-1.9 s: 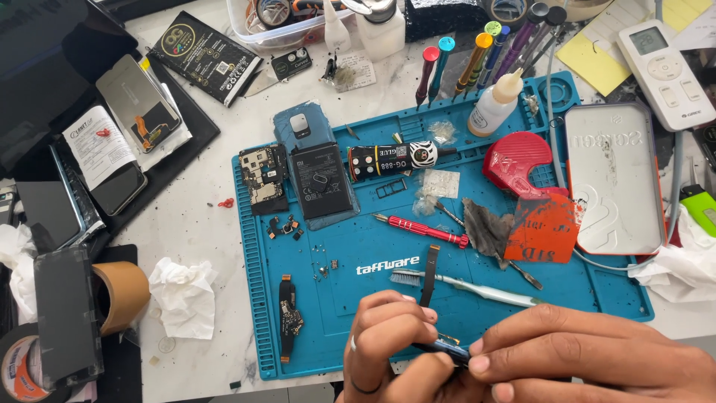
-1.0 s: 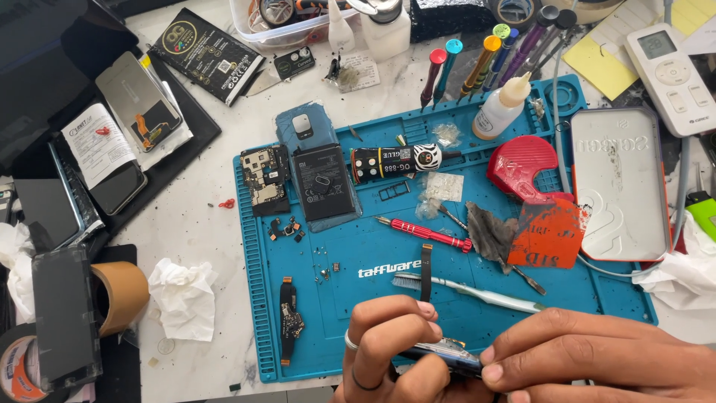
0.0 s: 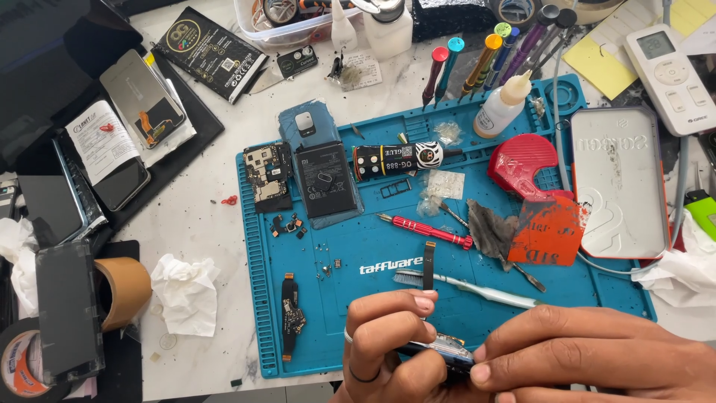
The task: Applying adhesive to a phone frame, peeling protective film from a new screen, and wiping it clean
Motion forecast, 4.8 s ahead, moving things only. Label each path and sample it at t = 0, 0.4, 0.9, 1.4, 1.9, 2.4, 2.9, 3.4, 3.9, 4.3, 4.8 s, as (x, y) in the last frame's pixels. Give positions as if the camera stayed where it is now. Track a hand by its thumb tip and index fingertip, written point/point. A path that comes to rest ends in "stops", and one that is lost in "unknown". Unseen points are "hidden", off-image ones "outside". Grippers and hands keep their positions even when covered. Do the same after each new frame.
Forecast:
blue phone frame: (441, 353) (438, 349) (443, 351) (435, 331) (445, 332) (453, 329) (467, 315) (461, 328) (463, 330) (453, 333) (455, 337)
white pen-shaped craft knife: hidden hidden hidden hidden (504, 360) (581, 383) (588, 382) (565, 397) (516, 378) hidden hidden
left hand: (464, 340)/(451, 365) (453, 342)/(461, 368) (496, 346)/(456, 357) (464, 354)/(442, 350) (469, 346)/(457, 343) (499, 375)/(472, 352) (520, 326)/(477, 339) (499, 322)/(471, 351) (500, 325)/(469, 356) (484, 329)/(456, 357) (480, 340)/(450, 373)
right hand: outside outside outside/(490, 389) (519, 397)/(515, 374) (511, 388)/(511, 369) (526, 387)/(521, 367) (498, 342)/(527, 365) (510, 395)/(521, 384) (479, 366)/(523, 391) (471, 363)/(506, 396) (470, 388)/(489, 392)

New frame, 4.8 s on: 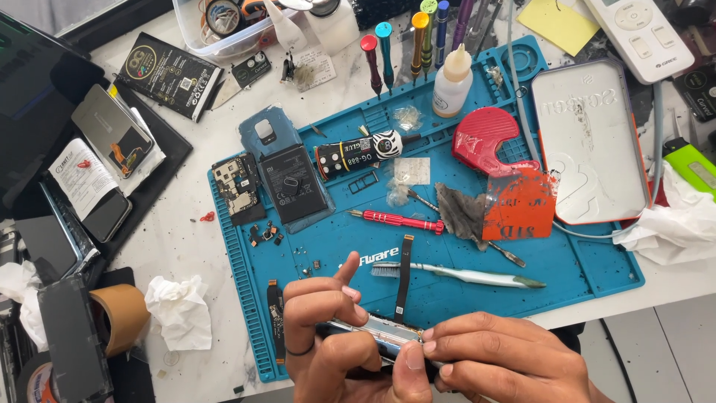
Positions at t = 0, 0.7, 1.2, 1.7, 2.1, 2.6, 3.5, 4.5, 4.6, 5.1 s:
blue phone frame: (380, 336) (381, 338) (366, 333) (364, 338) (363, 338) (362, 336) (355, 331) (360, 345) (369, 352) (396, 358)
white pen-shaped craft knife: hidden hidden hidden (465, 397) (477, 397) (481, 395) (484, 393) (570, 313) (510, 239) (479, 222)
left hand: (399, 338)/(380, 371) (403, 340)/(381, 376) (387, 336)/(370, 370) (379, 347)/(361, 377) (378, 350)/(360, 379) (379, 344)/(363, 380) (364, 336)/(339, 372) (388, 360)/(370, 390) (404, 372)/(387, 399) (436, 369)/(415, 399)
right hand: (419, 380)/(440, 381) (422, 384)/(446, 375) (427, 389)/(436, 369) (430, 381)/(437, 371) (429, 377)/(436, 368) (438, 374)/(436, 364) (438, 365)/(437, 359) (497, 332)/(494, 311) (509, 294)/(512, 253) (443, 393)/(445, 388)

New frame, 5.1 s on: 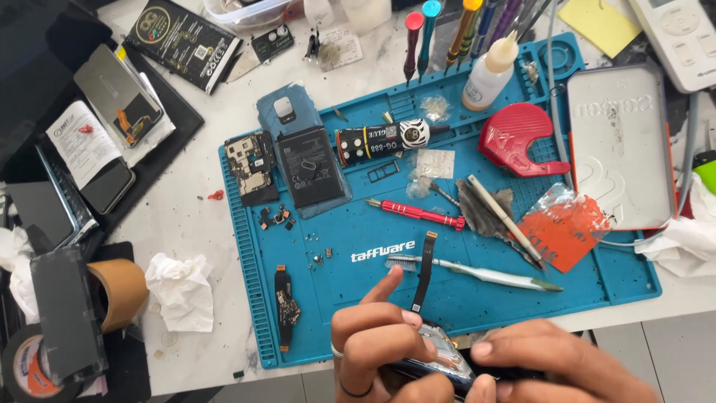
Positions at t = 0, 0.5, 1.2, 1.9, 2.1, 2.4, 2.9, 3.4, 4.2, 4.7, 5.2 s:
blue phone frame: (436, 356) (433, 349) (438, 354) (430, 349) (429, 347) (436, 348) (467, 329) (464, 332) (453, 338) (476, 354) (475, 347)
phone screen panel with silver back: hidden hidden hidden hidden hidden hidden (456, 349) (452, 365) (462, 373) (487, 386) (479, 382)
orange plastic card: (564, 229) (564, 229) (545, 312) (524, 401) outside (534, 396) (563, 344) (520, 351) (492, 352) (514, 368) (511, 351)
left hand: (485, 371)/(455, 400) (488, 367)/(449, 399) (486, 360)/(456, 392) (490, 348)/(462, 380) (495, 381)/(457, 379) outside/(385, 333) (390, 342)/(494, 283) (409, 335)/(506, 309) (430, 330)/(500, 341) (465, 339)/(509, 352) (460, 328)/(500, 335)
right hand: (474, 394)/(475, 389) (550, 239)/(609, 194) (654, 397)/(609, 369) (469, 391)/(533, 394) outside/(511, 386) (504, 375)/(507, 357) (541, 325)/(535, 313) (518, 335)/(517, 310) (495, 335)/(494, 319) (510, 368)/(502, 337) (481, 366)/(494, 356)

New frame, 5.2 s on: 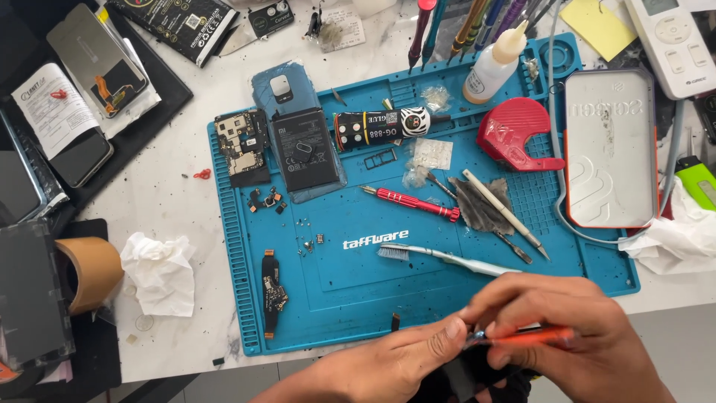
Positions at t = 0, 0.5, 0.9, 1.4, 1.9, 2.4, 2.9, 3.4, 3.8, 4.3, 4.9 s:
blue phone frame: (475, 337) (438, 227) (348, 252) (343, 267) (330, 279) (345, 290) (370, 311) (381, 313) (366, 295) (343, 314) (442, 332)
phone screen panel with silver back: (479, 372) (438, 232) (345, 253) (342, 270) (329, 281) (344, 293) (369, 313) (380, 316) (365, 298) (337, 336) (458, 352)
orange plastic card: (530, 337) (580, 256) (464, 319) (454, 328) (425, 344) (428, 342) (444, 326) (448, 306) (456, 324) (463, 322) (554, 305)
left hand: (465, 317)/(495, 327) (287, 320)/(354, 200) (255, 283)/(342, 201) (255, 265)/(398, 253) (275, 248)/(318, 193) (292, 266)/(337, 213) (341, 299)/(373, 240) (360, 314)/(374, 242) (332, 323)/(356, 215) (258, 348)/(243, 324) (295, 335)/(467, 348)
right hand: (483, 356)/(496, 346) (562, 255)/(567, 234) (451, 308)/(456, 288) (439, 313)/(444, 305) (412, 325)/(397, 314) (404, 310)/(408, 321) (419, 292)/(425, 305) (423, 275)/(425, 279) (426, 301)/(434, 311) (443, 331)/(451, 306) (555, 316)/(559, 303)

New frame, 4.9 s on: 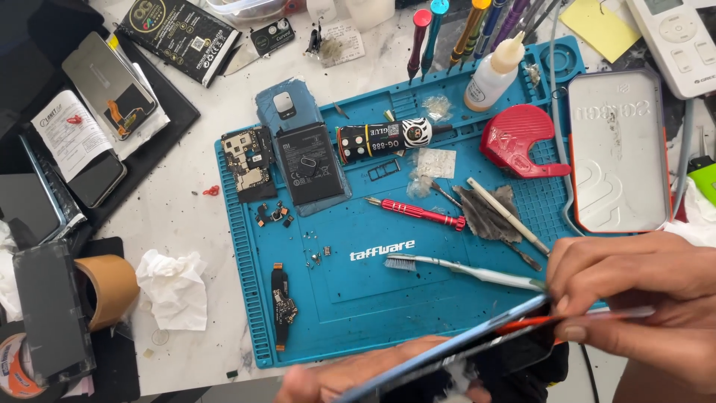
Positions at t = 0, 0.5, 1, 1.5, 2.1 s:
blue phone frame: (447, 348) (441, 333) (447, 352) (438, 343) (397, 298)
phone screen panel with silver back: (464, 368) (456, 351) (465, 378) (451, 388) (461, 344)
orange plastic card: (559, 319) (518, 300) (530, 364) (527, 368) (531, 343)
left hand: (302, 356)/(475, 362) (421, 353)/(453, 302) (417, 398)/(449, 272) (418, 395)/(434, 267) (385, 373)/(376, 221)
right hand: (561, 330)/(564, 317) (496, 330)/(505, 297) (529, 363)/(504, 370) (528, 374)/(517, 375) outside/(541, 367)

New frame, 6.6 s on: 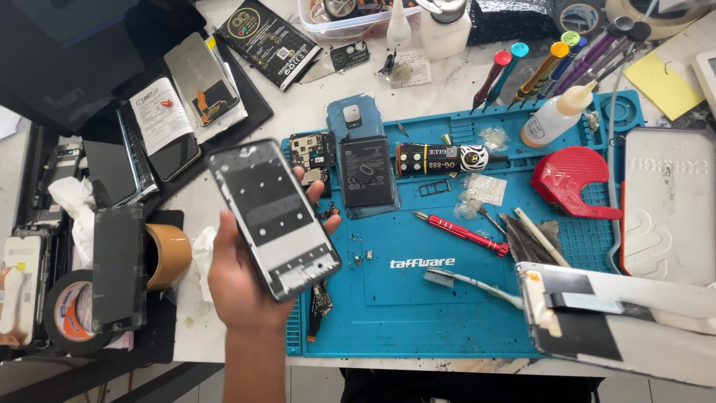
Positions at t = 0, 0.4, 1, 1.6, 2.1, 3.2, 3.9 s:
blue phone frame: (273, 219) (252, 202) (257, 216) (264, 215) stops
phone screen panel with silver back: hidden hidden (551, 309) (522, 354) (477, 364) (423, 323) (435, 331)
orange plastic card: hidden hidden (662, 336) (633, 357) (520, 353) (593, 229) (593, 229)
thin metal spudger: (509, 238) (509, 238) (509, 238) (509, 238) (509, 238) (546, 255) (613, 387)
left hand: (224, 212)/(269, 164) (230, 187)/(254, 166) (247, 206)/(223, 185) (297, 269)/(292, 224) (464, 389)/(497, 335) (436, 301)/(438, 262) (457, 321)/(431, 282)

